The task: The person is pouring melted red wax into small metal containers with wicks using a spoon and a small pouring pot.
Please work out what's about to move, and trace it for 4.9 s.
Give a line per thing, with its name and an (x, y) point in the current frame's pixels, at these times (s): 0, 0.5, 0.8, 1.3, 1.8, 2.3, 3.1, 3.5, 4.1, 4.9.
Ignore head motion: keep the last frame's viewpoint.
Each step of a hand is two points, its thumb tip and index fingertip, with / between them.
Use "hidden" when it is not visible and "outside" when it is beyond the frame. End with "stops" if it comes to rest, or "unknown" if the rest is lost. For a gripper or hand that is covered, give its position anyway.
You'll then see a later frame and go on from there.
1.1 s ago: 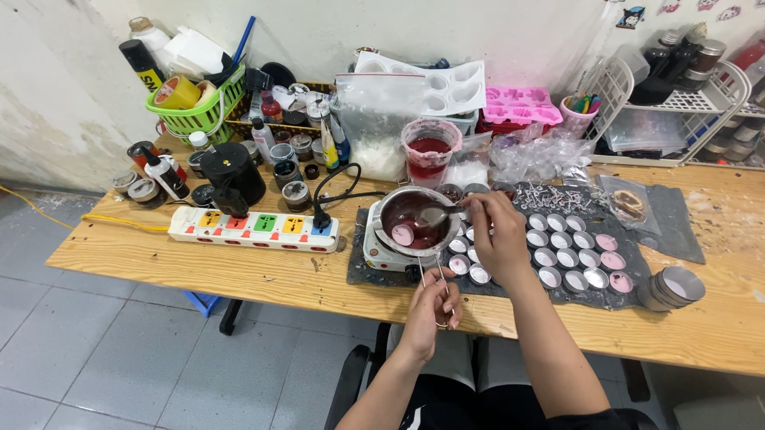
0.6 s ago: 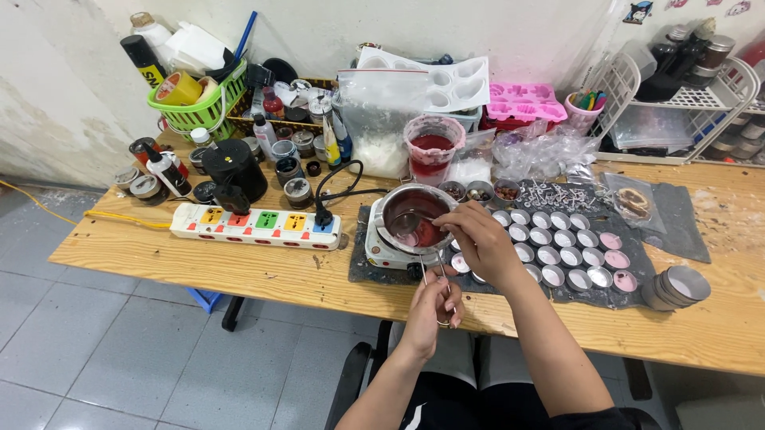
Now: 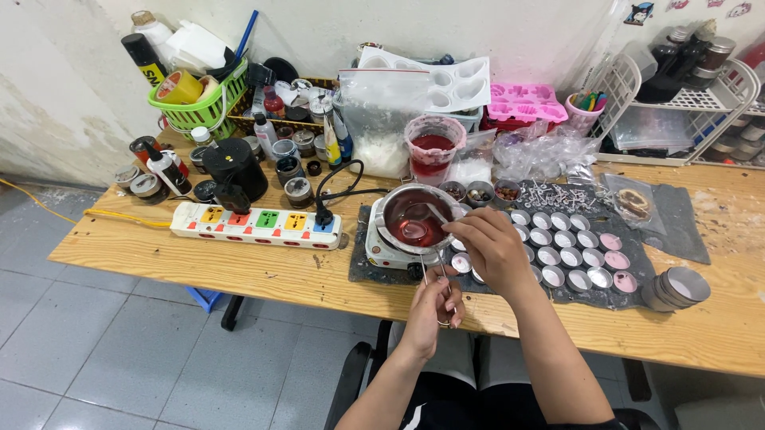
metal spoon: (433, 213) (428, 220) (439, 220) (436, 219) (438, 215) (440, 218) (432, 223) (439, 227) (438, 209) (441, 205)
right hand: (455, 238)/(448, 225) (451, 245)/(444, 231) (459, 242)/(451, 232) (457, 239)/(449, 228) (458, 237)/(451, 226) (459, 241)/(453, 229) (455, 243)/(446, 230) (453, 239)/(449, 231) (454, 230)/(450, 221) (459, 216)/(454, 207)

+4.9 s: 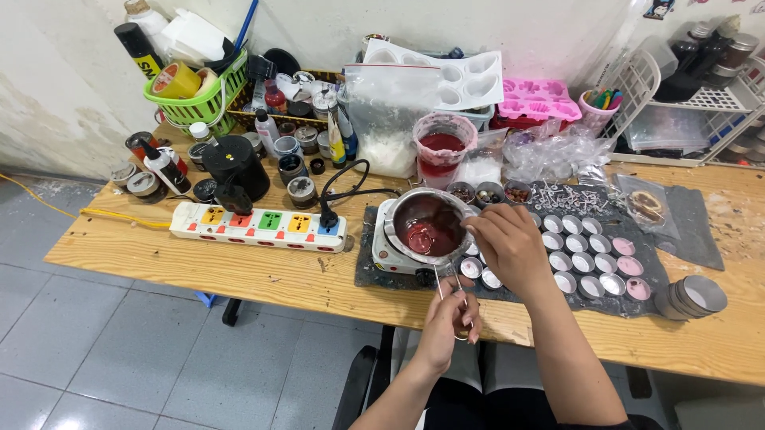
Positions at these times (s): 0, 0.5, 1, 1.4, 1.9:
right hand: (473, 229)/(468, 220) (487, 208)/(478, 211) (460, 233)/(456, 225) (462, 231)/(459, 224) (454, 233)/(452, 225)

